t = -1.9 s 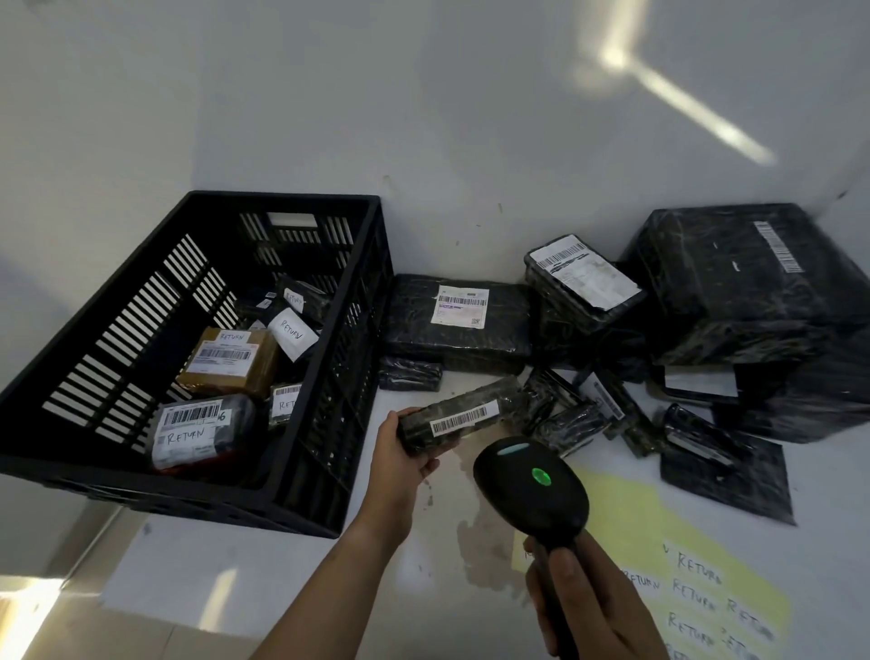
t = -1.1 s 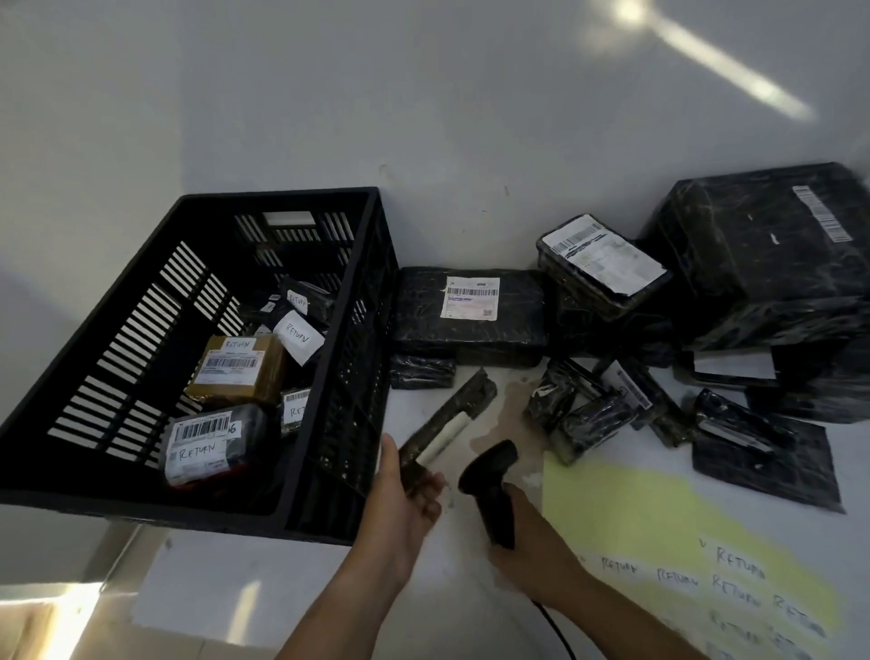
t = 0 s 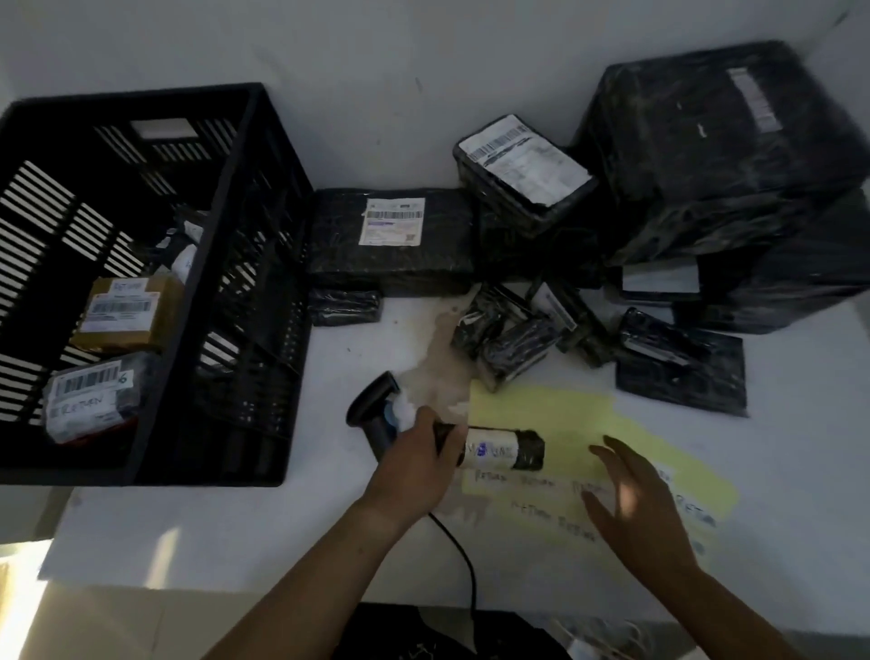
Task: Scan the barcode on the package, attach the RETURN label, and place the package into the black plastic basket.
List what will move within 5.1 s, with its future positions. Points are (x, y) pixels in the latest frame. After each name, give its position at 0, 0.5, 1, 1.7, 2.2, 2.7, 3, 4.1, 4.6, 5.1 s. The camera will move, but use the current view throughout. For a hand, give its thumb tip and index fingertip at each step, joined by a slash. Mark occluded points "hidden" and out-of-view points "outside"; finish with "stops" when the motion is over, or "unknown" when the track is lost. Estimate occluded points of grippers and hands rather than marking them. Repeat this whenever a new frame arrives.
slim black wrapped package: (489, 448) (499, 471) (482, 451) (483, 450) (483, 450) (483, 450) (502, 479) (491, 468) (492, 468) (504, 469)
white RETURN label: (589, 489) (589, 489) hidden hidden hidden hidden (638, 431) (495, 464) (500, 466) (504, 468)
left hand: (463, 423)/(444, 436) (470, 427)/(449, 434) (545, 481)/(537, 437) (548, 482)/(537, 440) (547, 484)/(537, 441) (553, 484)/(537, 443) (500, 443)/(490, 397) (455, 473)/(470, 439) (452, 473)/(471, 444) (470, 467)/(473, 444)
right hand: (586, 502)/(593, 451) (587, 486)/(587, 447) (582, 478)/(568, 467) (576, 470)/(568, 465) (580, 471)/(566, 462) (599, 454)/(581, 449) (657, 427)/(653, 429) (495, 458)/(495, 458) (491, 469)/(498, 445) (519, 490)/(537, 471)

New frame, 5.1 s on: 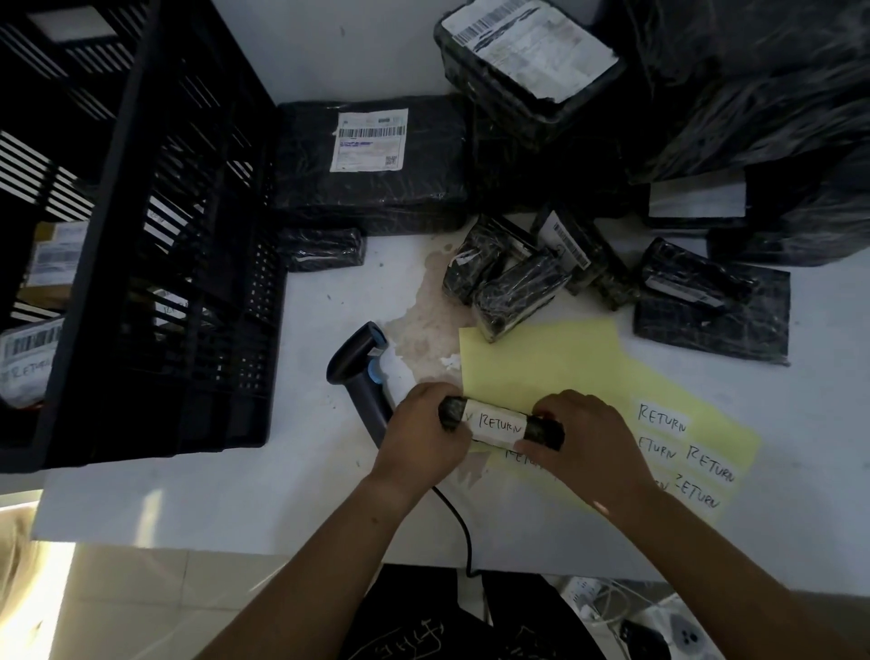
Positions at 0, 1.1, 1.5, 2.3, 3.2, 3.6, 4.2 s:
slim black wrapped package: (500, 423) (530, 385) (542, 379) (53, 178) hidden hidden (147, 249)
white RETURN label: (499, 425) (529, 386) (550, 379) (73, 167) hidden hidden (148, 252)
left hand: (462, 423)/(465, 399) (496, 363)/(480, 358) (460, 347)/(471, 327) outside outside outside outside
right hand: (516, 448)/(536, 427) (564, 368)/(576, 376) (603, 373)/(595, 371) (100, 181)/(78, 178) unknown

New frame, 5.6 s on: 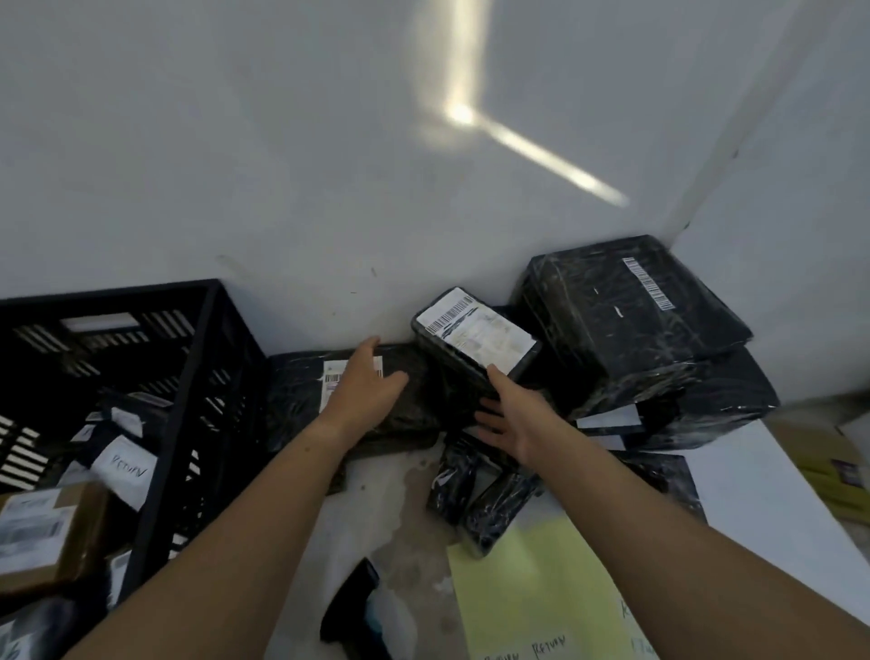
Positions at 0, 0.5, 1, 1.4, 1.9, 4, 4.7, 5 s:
black handheld barcode scanner: (356, 619) (356, 619) (356, 619) outside outside hidden outside (459, 606)
flat black package with large white shipping label: (476, 337) (450, 412) (328, 582) (315, 619) (310, 615) (345, 584) (343, 584) (336, 607)
left hand: (408, 375)/(380, 338) (319, 437)/(329, 431) outside/(277, 641) outside (233, 627)/(277, 599) (253, 566)/(333, 540) (251, 562)/(333, 536) (243, 570)/(319, 546)
right hand: (484, 367)/(490, 388) (502, 460)/(492, 479) (431, 590)/(414, 592) outside/(377, 645) outside unknown

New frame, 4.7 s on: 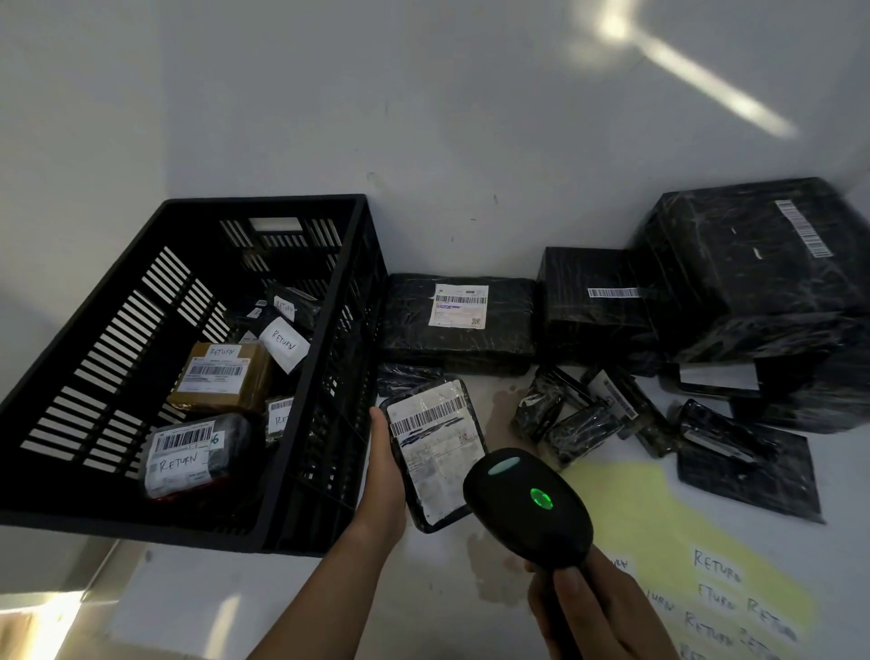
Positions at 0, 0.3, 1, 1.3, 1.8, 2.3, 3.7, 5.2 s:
black handheld barcode scanner: (541, 544) (537, 486) (482, 482) (469, 481) stops
flat black package with large white shipping label: (438, 453) (432, 465) (435, 543) (488, 601) (561, 551) (537, 541) (523, 542) (523, 542)
left hand: (377, 406)/(436, 411) (373, 405)/(425, 414) (390, 481)/(438, 495) (463, 534)/(461, 545) (537, 503)/(510, 477) (590, 540)/(597, 509) (580, 518)/(595, 481) (582, 520)/(591, 482)
right hand: (545, 595)/(513, 557) (526, 537)/(532, 489) (480, 527)/(486, 482) (612, 591)/(598, 544) (628, 591)/(609, 562) (618, 572)/(607, 563) (615, 568)/(608, 564) (611, 565)/(614, 572)

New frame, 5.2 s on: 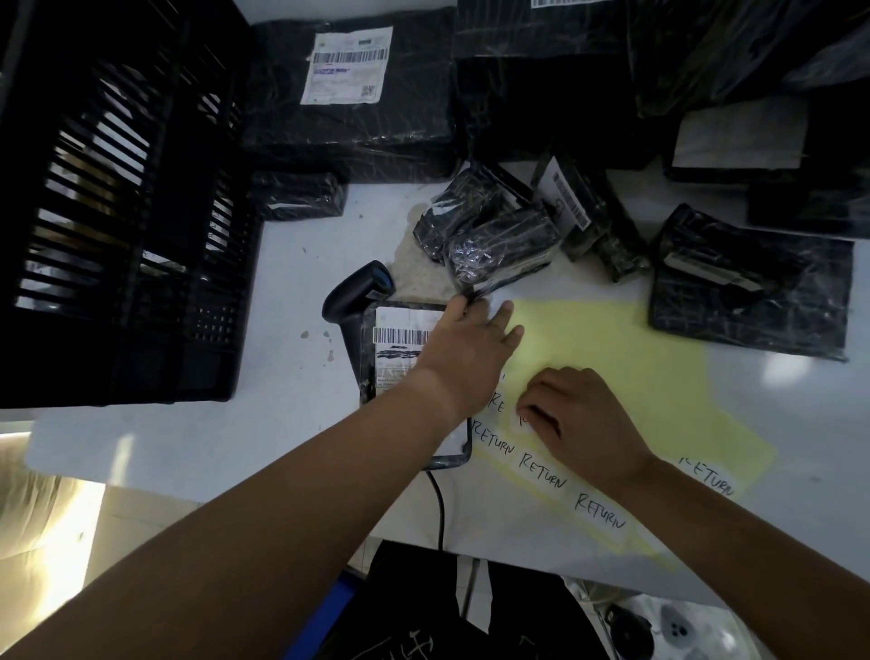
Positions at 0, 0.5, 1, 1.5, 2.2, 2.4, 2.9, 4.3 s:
right hand: (526, 407)/(527, 414) (529, 414)/(527, 414) (530, 410)/(530, 414) (521, 411)/(514, 407) (520, 410)/(517, 408) (521, 410)/(518, 410) (523, 405)/(523, 409) (601, 347)/(596, 366)

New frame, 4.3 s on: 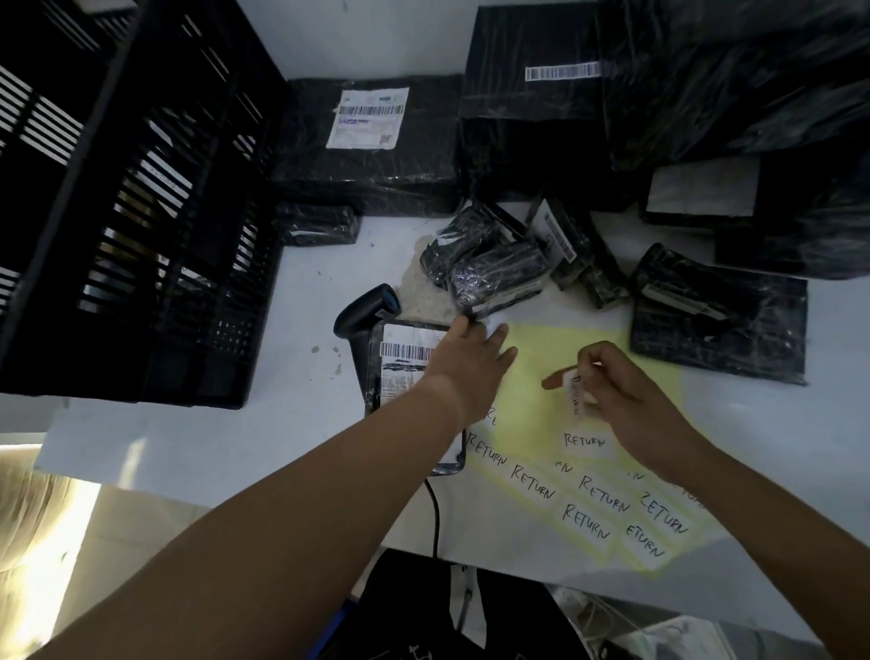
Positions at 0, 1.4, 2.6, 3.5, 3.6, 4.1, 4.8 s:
flat black package with large white shipping label: (415, 396) (415, 396) (419, 401) (442, 386) (446, 384) (460, 361) (118, 158)
white RETURN label: (576, 395) (414, 389) (420, 395) (437, 381) (442, 379) (461, 358) (114, 137)
left hand: (492, 379)/(517, 335) (394, 377)/(393, 393) (415, 390)/(379, 362) (423, 351)/(401, 315) (413, 342)/(402, 306) (401, 321)/(393, 288) outside
right hand: (585, 365)/(581, 382) (430, 399)/(442, 394) (434, 397)/(440, 390) (454, 367)/(487, 349) (479, 359)/(492, 352) (516, 323)/(515, 296) (145, 157)/(119, 124)

